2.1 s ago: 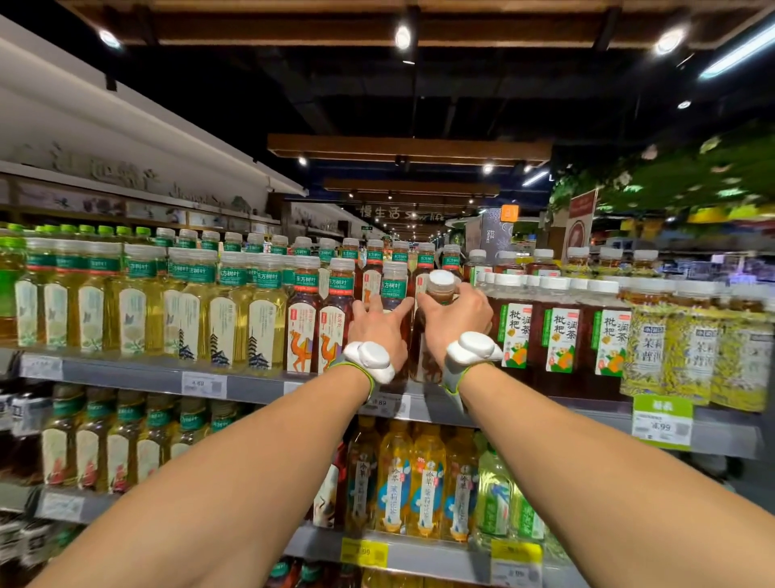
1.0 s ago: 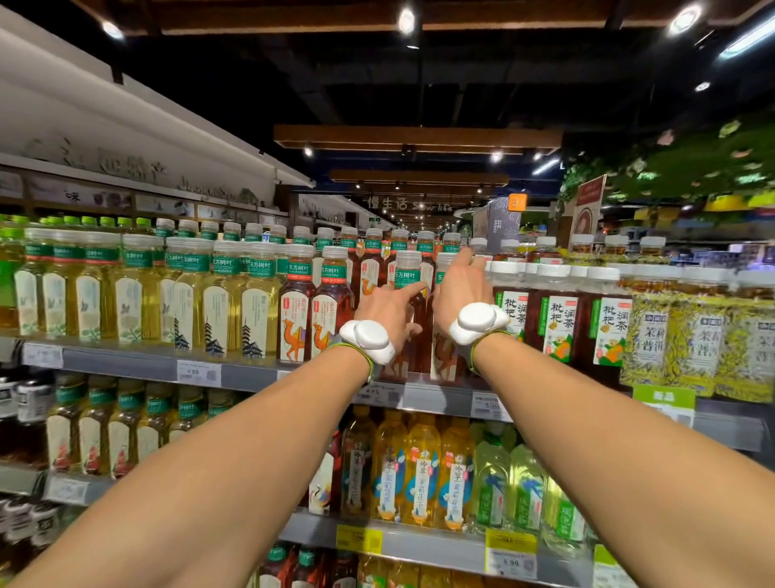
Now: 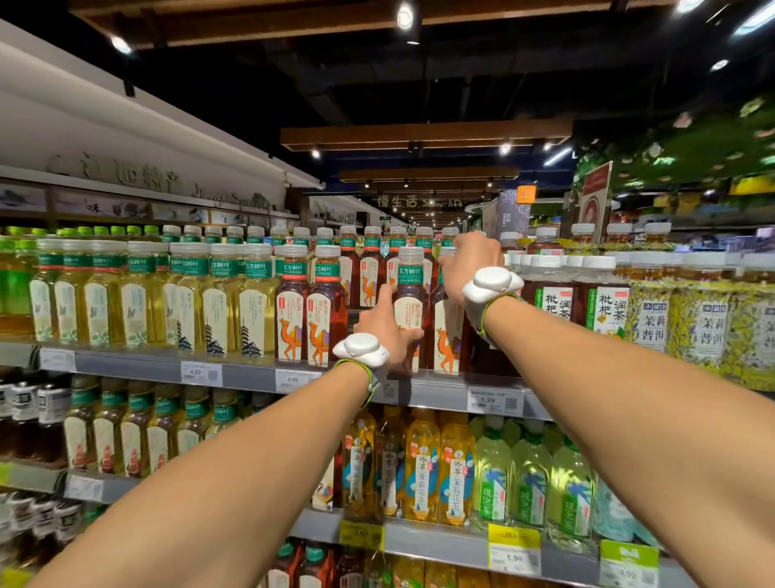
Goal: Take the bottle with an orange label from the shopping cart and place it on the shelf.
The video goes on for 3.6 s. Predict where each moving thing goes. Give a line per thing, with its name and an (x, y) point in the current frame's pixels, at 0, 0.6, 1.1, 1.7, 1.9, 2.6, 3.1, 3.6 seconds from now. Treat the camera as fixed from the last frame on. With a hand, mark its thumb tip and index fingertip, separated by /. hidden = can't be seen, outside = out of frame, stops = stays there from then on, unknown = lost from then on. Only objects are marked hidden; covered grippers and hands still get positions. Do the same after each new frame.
dark tea bottle with orange camel label: (292, 310) (292, 310) (292, 310) (299, 306) (302, 307) (307, 307) (295, 303) (295, 303)
dark tea bottle with orange camel label: (325, 313) (325, 313) (325, 313) (335, 311) (340, 308) (346, 310) (332, 304) (332, 304)
left hand: (423, 329)/(394, 287) (423, 327)/(393, 287) (388, 322)/(380, 289) (292, 299)/(313, 267) (294, 298)/(312, 281) (286, 306)/(311, 271) (282, 351)/(290, 342) (306, 579)/(311, 581)
right hand: (452, 256)/(456, 257) (447, 252)/(455, 249) (405, 249)/(415, 245) (312, 324)/(349, 299) (318, 324)/(341, 301) (311, 330)/(340, 310) (316, 346)/(331, 348) outside

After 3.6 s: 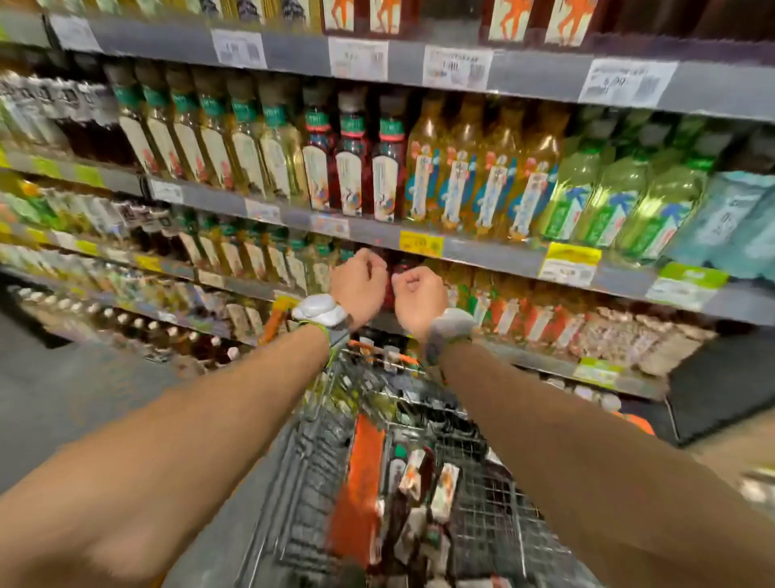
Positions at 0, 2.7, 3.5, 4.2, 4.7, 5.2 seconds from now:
dark tea bottle with orange camel label: hidden (440, 544) (449, 523) (370, 441) (263, 338) (309, 119)
dark tea bottle with orange camel label: hidden (488, 569) (494, 531) (414, 449) (338, 331) (391, 111)
left hand: (375, 265)/(379, 269) (469, 537)/(456, 531) (469, 513)/(454, 512) (389, 405)/(359, 414) (292, 244)/(285, 261) outside
right hand: (394, 277)/(395, 289) (476, 538)/(497, 558) (487, 499)/(499, 501) (395, 411)/(419, 415) (298, 266)/(329, 258) outside

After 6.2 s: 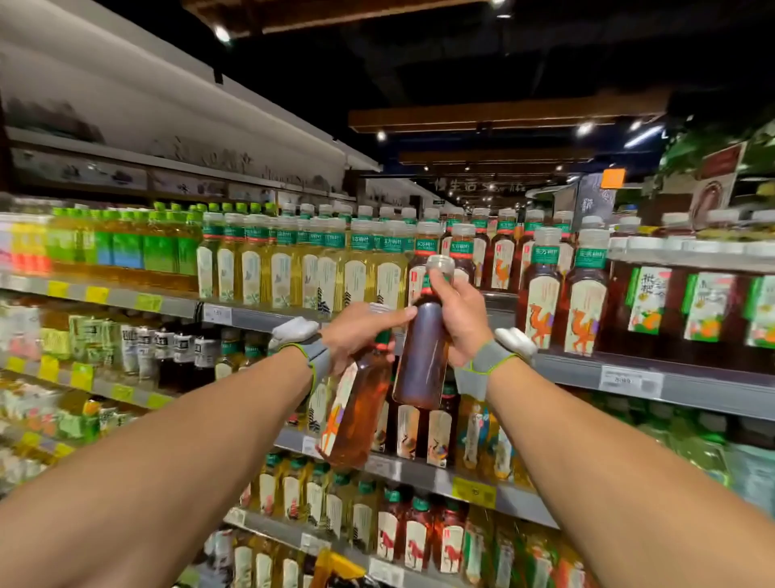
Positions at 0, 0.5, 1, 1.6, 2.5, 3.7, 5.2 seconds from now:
dark tea bottle with orange camel label: (357, 398) (357, 377) (346, 330) (352, 318) (348, 331) (392, 294) (456, 275)
dark tea bottle with orange camel label: (425, 339) (416, 323) (431, 294) (427, 269) (421, 280) (427, 273) (423, 281)
left hand: (421, 313)/(407, 329) (422, 307)/(405, 319) (403, 267)/(396, 247) (405, 279)/(404, 250) (401, 286)/(405, 251) (389, 178)/(388, 223) (421, 282)/(438, 258)
right hand: (424, 269)/(422, 281) (401, 278)/(415, 275) (427, 249)/(442, 241) (427, 232)/(430, 223) (415, 255)/(421, 240) (382, 267)/(393, 269) (450, 262)/(465, 248)

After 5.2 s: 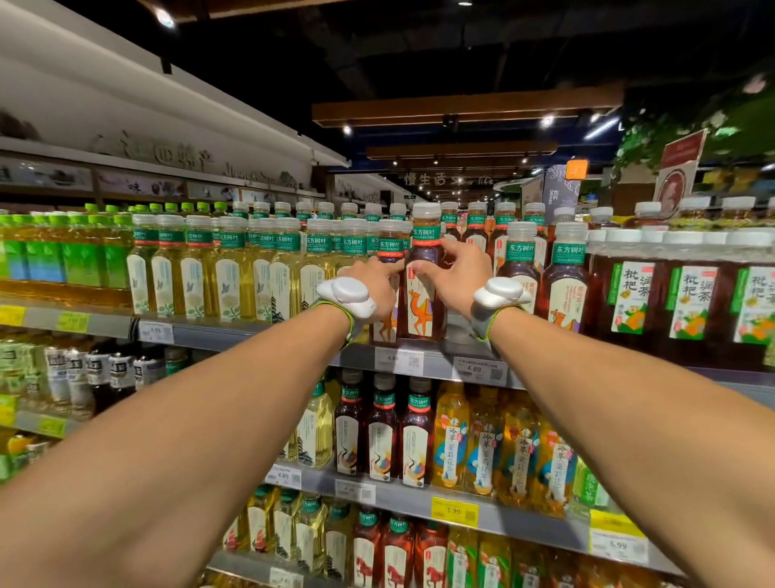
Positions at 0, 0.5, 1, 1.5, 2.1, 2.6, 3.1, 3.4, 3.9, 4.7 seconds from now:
left hand: (386, 287)/(405, 259) (385, 284)/(404, 257) (387, 292)/(405, 255) (402, 340)/(405, 328) outside outside outside outside outside outside
right hand: (417, 265)/(433, 247) (417, 279)/(461, 268) (427, 309)/(451, 291) (444, 343)/(445, 347) outside outside outside outside outside outside

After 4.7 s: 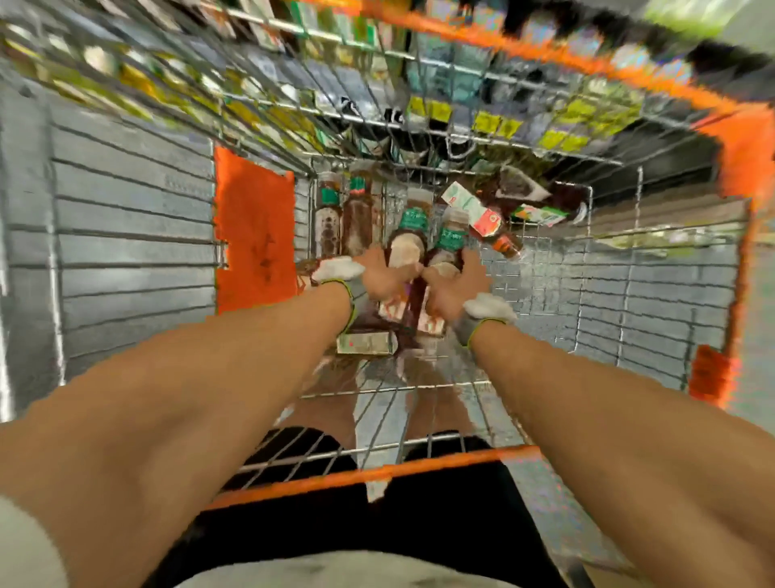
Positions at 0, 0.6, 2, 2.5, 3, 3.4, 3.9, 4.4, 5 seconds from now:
dark tea bottle with orange camel label: (403, 261) (357, 256) hidden hidden hidden hidden hidden hidden hidden
dark tea bottle with orange camel label: (441, 276) (432, 311) hidden hidden hidden hidden hidden hidden hidden
left hand: (426, 260)/(380, 247) (393, 299)/(328, 251) unknown
right hand: (419, 264)/(459, 247) (394, 310)/(444, 254) unknown

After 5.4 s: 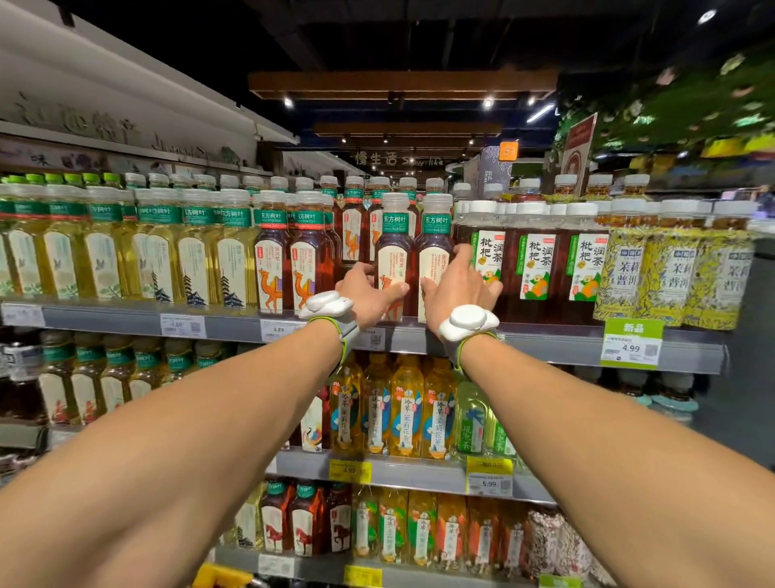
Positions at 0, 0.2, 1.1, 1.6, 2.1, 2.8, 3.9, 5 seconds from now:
left hand: (407, 282)/(373, 267) (381, 282)/(366, 276) outside outside outside outside outside outside
right hand: (430, 278)/(457, 255) (429, 295)/(449, 297) outside outside outside outside outside outside

